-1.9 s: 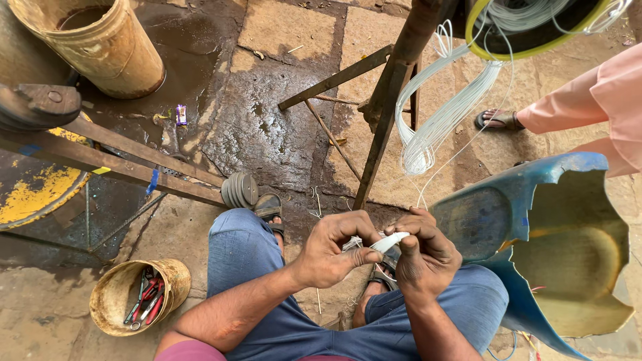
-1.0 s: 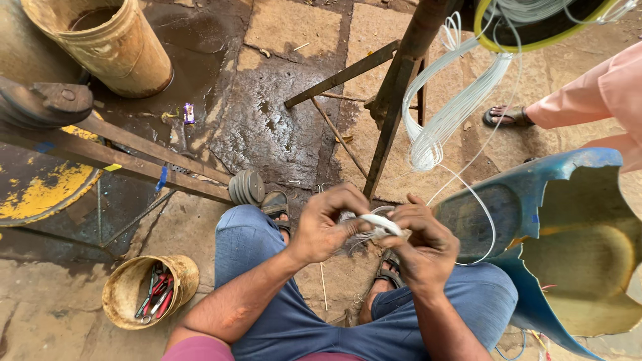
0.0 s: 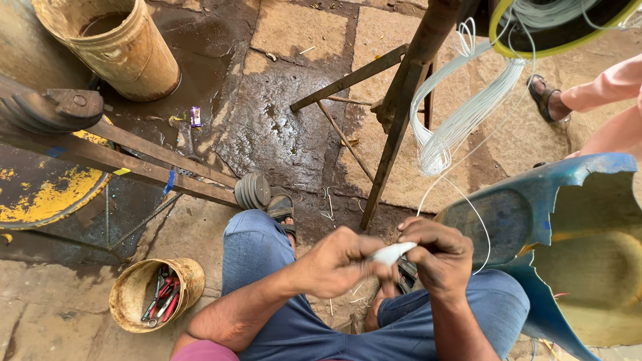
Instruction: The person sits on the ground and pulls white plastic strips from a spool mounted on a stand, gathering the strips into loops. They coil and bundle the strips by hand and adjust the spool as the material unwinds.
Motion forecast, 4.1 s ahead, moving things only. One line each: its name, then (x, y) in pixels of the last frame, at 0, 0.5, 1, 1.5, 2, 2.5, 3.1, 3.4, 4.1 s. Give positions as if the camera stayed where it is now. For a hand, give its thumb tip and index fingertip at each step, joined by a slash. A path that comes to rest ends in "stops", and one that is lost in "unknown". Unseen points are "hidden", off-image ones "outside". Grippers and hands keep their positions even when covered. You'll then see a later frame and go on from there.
looped bundle of white plastic strips: (390, 253) (389, 235) (378, 236) (391, 253) (393, 260) (392, 254) (392, 256) (392, 240) (408, 269)
left hand: (388, 267)/(392, 270) (377, 238)/(386, 226) (376, 235)/(378, 230) (392, 260)/(391, 256) (380, 268)/(385, 261) (384, 260)/(386, 252) (388, 263)/(391, 255) (382, 247)/(386, 242) (403, 281)/(403, 278)
right hand: (403, 254)/(404, 242) (398, 241)/(403, 237) (396, 245)/(400, 233) (398, 256)/(406, 248) (400, 274)/(398, 265) (402, 265)/(407, 253) (410, 265)/(411, 257) (405, 254)/(405, 249) (428, 278)/(427, 271)

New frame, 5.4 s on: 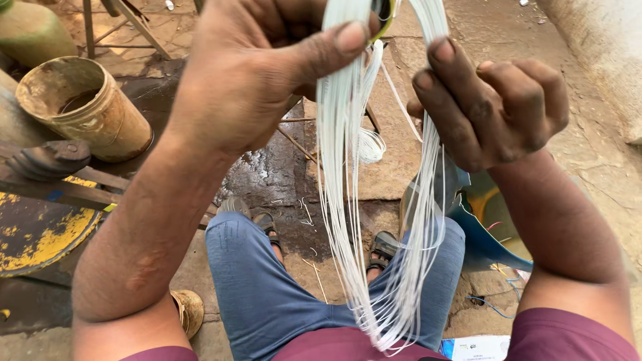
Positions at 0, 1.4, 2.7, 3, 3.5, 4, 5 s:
looped bundle of white plastic strips: (343, 150) (330, 225) (404, 190) (375, 178) (361, 192) (384, 186) (355, 170)
left hand: (353, 46)/(357, 38) (323, 55)/(334, 33) (338, 37)/(319, 46) (335, 39)/(316, 46) (328, 33)/(309, 40) (323, 35)/(299, 47) (308, 32)/(285, 48)
right hand: (411, 94)/(419, 57) (371, 48)/(367, 24) (373, 33)/(371, 21) (373, 33)/(380, 32) (366, 40)/(359, 20) (359, 36)/(358, 29) (349, 33)/(359, 36)

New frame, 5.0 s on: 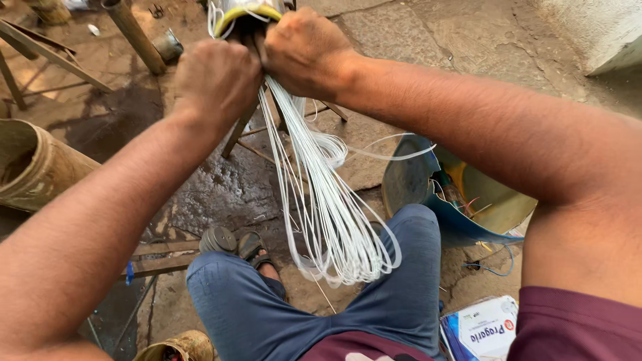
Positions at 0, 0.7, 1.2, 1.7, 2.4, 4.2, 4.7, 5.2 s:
looped bundle of white plastic strips: (326, 191) (325, 182) (316, 179) (287, 193) (311, 165) (314, 188) (308, 191) (305, 181)
left hand: (238, 56)/(217, 79) (239, 56)/(222, 76) (237, 63)/(221, 82) (233, 74)/(233, 58) (252, 82)/(252, 59) unknown
right hand: (282, 49)/(295, 49) (281, 51)/(287, 52) (275, 54)/(283, 47) (288, 70)/(283, 52) (277, 61)/(275, 73) (252, 62)/(251, 79) (254, 56)/(243, 63) (260, 104)/(251, 103)

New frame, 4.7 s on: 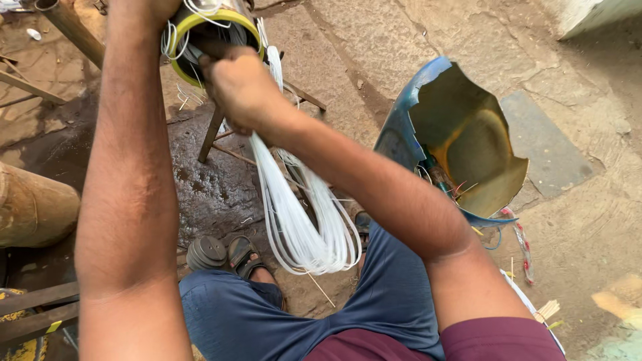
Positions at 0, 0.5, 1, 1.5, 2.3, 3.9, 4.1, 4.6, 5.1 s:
looped bundle of white plastic strips: (291, 201) (285, 198) (294, 185) (287, 180) (318, 180) (272, 183) (275, 180) (264, 174) (267, 160)
right hand: (212, 60)/(200, 68) (223, 122)/(213, 118) (306, 87)/(239, 98) (268, 65)/(231, 52) (275, 66)/(272, 49) (254, 74)/(245, 54) (254, 73)/(258, 45) (264, 82)/(258, 67) (247, 58)/(250, 39)

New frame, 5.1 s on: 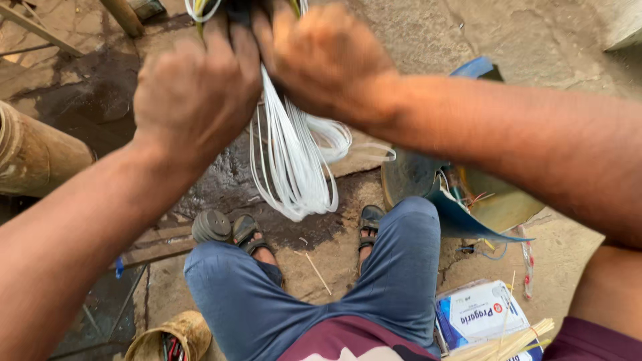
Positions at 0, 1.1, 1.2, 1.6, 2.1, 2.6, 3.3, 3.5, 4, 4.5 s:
looped bundle of white plastic strips: (289, 150) (276, 153) (283, 149) (305, 134) (293, 135) (280, 130) (268, 98) (263, 106) (264, 81) (261, 56)
left hand: (235, 52)/(223, 46) (236, 73)/(235, 59) (236, 75)/(228, 67) (249, 62)/(249, 46) (230, 61)/(222, 43) (224, 55)/(216, 61) (229, 29)/(225, 30) (225, 49)/(221, 43) (228, 37)/(219, 35) (235, 40)/(226, 19)
right hand: (281, 40)/(288, 19) (314, 73)/(291, 41) (308, 60)/(302, 46) (309, 36)/(318, 25) (305, 57)/(310, 38) (275, 34)/(282, 28) (279, 34)/(289, 27) (287, 43)/(293, 33) (291, 34)/(300, 35) (293, 40)/(301, 35)

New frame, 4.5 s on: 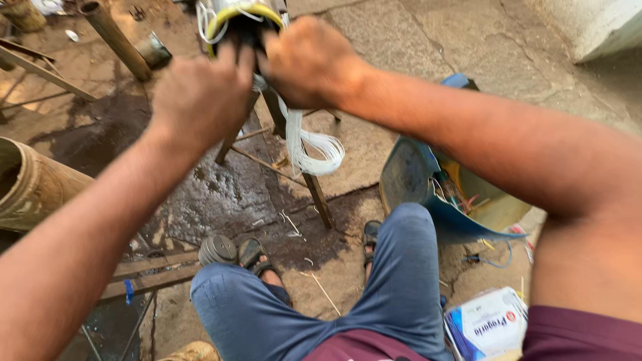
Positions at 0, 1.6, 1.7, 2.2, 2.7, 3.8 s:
left hand: (235, 68)/(227, 52) (236, 54)/(236, 58) (235, 65)/(231, 75) unknown

